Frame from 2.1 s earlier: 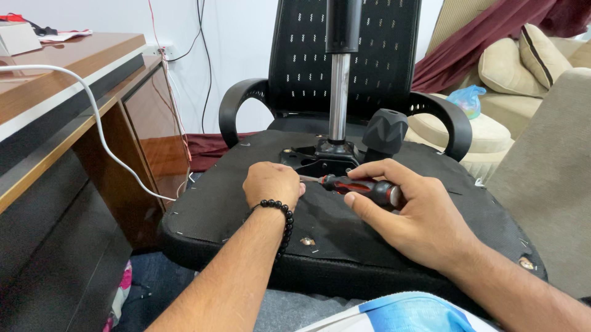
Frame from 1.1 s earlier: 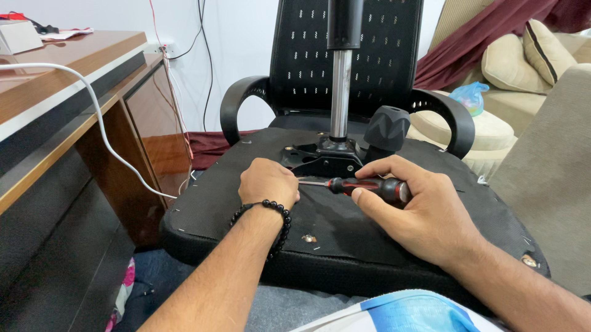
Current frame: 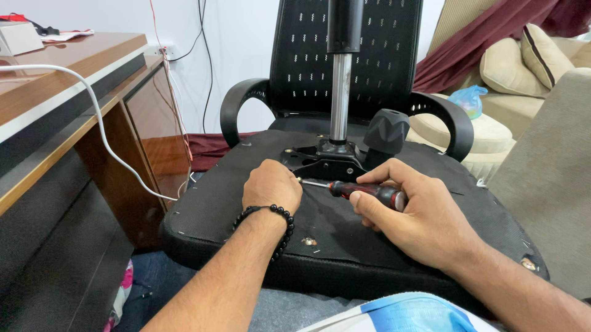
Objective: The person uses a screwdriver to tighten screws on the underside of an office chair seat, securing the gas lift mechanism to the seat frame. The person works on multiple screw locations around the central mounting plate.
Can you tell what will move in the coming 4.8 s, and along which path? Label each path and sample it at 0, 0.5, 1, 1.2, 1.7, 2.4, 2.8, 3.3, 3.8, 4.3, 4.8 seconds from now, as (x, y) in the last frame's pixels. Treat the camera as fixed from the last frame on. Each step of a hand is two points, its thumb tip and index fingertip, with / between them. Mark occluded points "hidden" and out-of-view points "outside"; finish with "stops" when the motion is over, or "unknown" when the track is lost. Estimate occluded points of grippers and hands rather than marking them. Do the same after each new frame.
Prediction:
left hand: (289, 176)/(288, 185) (290, 173)/(287, 182) (300, 179)/(297, 181) (295, 180)/(290, 184) (293, 176)/(285, 182) (299, 177)/(298, 181) (297, 179)/(300, 177) (298, 177)/(300, 181) (305, 183)/(301, 175) (307, 185)/(305, 186) (308, 187)/(305, 189)
right hand: (352, 196)/(363, 183) (356, 194)/(363, 185) (374, 179)/(378, 182) (374, 177)/(377, 181) (373, 183)/(373, 182) (367, 180)/(372, 179) (361, 184)/(368, 180) (363, 211)/(367, 195) (378, 177)/(388, 207) (368, 195)/(381, 210) (365, 209)/(383, 203)

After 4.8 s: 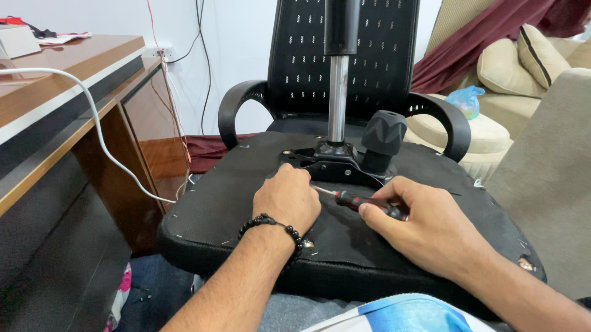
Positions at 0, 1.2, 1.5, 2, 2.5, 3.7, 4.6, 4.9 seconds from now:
black and red screwdriver: (358, 202) (357, 214) (351, 208) (353, 210) (357, 218) (357, 221) (356, 213) (358, 218)
left hand: (307, 189)/(304, 190) (307, 188)/(308, 185) (306, 189)/(311, 185) (307, 189)/(311, 182) (307, 193)/(314, 181) (306, 187)/(308, 180) (298, 183)/(294, 171) (302, 182)/(297, 173)
right hand: (363, 211)/(382, 204) (365, 233)/(378, 220) (361, 207)/(376, 218) (359, 217)/(373, 215) (358, 239)/(364, 219) (359, 245)/(368, 219) (368, 220)/(371, 204) (351, 239)/(370, 204)

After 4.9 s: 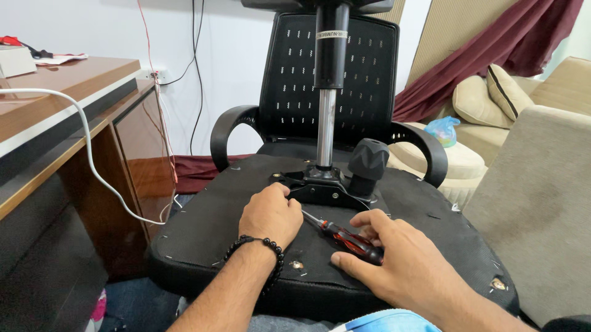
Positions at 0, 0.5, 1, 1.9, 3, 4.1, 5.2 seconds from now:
black and red screwdriver: (344, 237) (343, 233) (344, 236) (345, 236) (344, 236) (340, 223) (333, 225)
left hand: (291, 201)/(286, 193) (294, 200)/(287, 196) (296, 200)/(293, 205) (297, 199)/(295, 205) (299, 202)/(295, 209) (282, 197)/(281, 193) (319, 208)/(325, 231)
right hand: (337, 257)/(355, 223) (357, 239)/(362, 220) (351, 251)/(355, 241) (357, 250)/(360, 242) (354, 254)/(368, 230) (339, 236)/(351, 232) (345, 211)/(342, 243)

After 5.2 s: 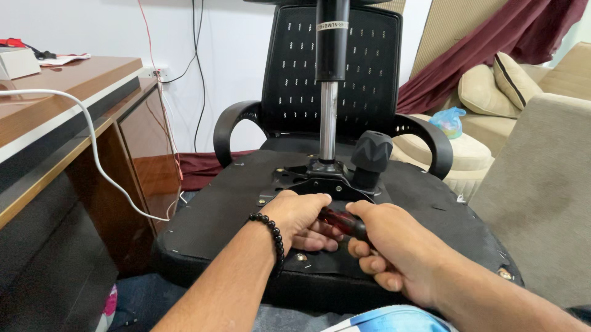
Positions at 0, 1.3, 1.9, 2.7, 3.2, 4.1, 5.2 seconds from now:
left hand: (324, 202)/(330, 225) (327, 194)/(326, 225) (332, 198)/(325, 218) (328, 188)/(328, 221) (332, 195)/(332, 220) (322, 192)/(323, 212) (314, 194)/(318, 211)
right hand: (350, 205)/(348, 236) (327, 214)/(337, 250) (332, 232)/(356, 251) (341, 218)/(336, 247) (330, 225)/(355, 221) (330, 228)/(347, 227) (333, 201)/(333, 222)

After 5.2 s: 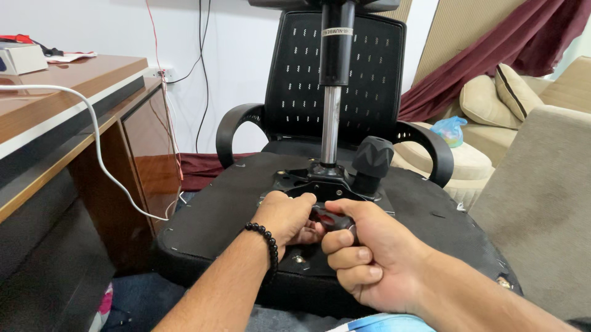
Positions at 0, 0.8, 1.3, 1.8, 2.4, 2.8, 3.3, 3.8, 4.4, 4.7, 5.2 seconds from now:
black and red screwdriver: (330, 219) (328, 221) (329, 219) (317, 227) (312, 221) (323, 222) (332, 215) (328, 226) (336, 214) (321, 225) (328, 220)
left hand: (312, 198)/(315, 215) (308, 201)/(313, 210) (313, 198)/(312, 227) (301, 207)/(316, 218) (308, 203)/(314, 216) (308, 203)/(312, 217) (320, 196)/(323, 223) (321, 206)/(324, 227) (325, 192)/(326, 220) (326, 205)/(325, 225) (326, 199)/(319, 222)
right hand: (330, 205)/(330, 226) (322, 209)/(320, 233) (334, 238)/(330, 216) (322, 248)/(311, 222) (318, 219)/(322, 220) (316, 233)/(345, 231) (340, 201)/(342, 221) (322, 241)/(351, 252) (336, 196)/(337, 223) (317, 210)/(344, 252) (328, 229)/(347, 256)

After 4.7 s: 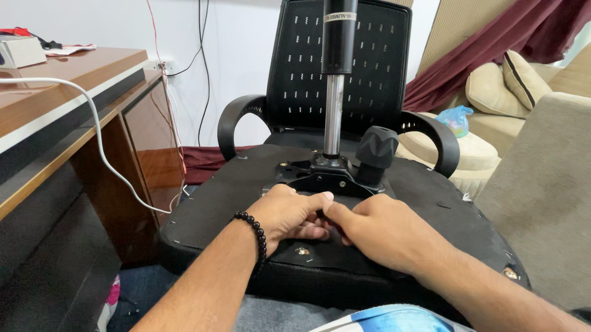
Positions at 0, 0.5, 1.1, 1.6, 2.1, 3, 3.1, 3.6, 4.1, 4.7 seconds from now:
black and red screwdriver: (325, 217) (332, 211) (334, 208) (325, 214) (327, 212) (330, 221) (331, 215) (330, 219) (323, 214) (336, 206)
left hand: (330, 196)/(329, 216) (329, 190)/(323, 214) (319, 191)/(323, 209) (314, 189)/(312, 207) (325, 189)/(327, 203) (326, 190)/(327, 207) (327, 195)/(326, 209) (328, 191)/(328, 213) (329, 195)/(330, 214) (323, 186)/(324, 209)
right hand: (321, 201)/(349, 243) (332, 220)/(352, 248) (344, 190)/(347, 227) (317, 226)/(348, 248) (329, 198)/(323, 223) (320, 199)/(320, 235) (316, 219)/(346, 246) (329, 203)/(332, 233) (319, 202)/(344, 227) (343, 195)/(343, 218)

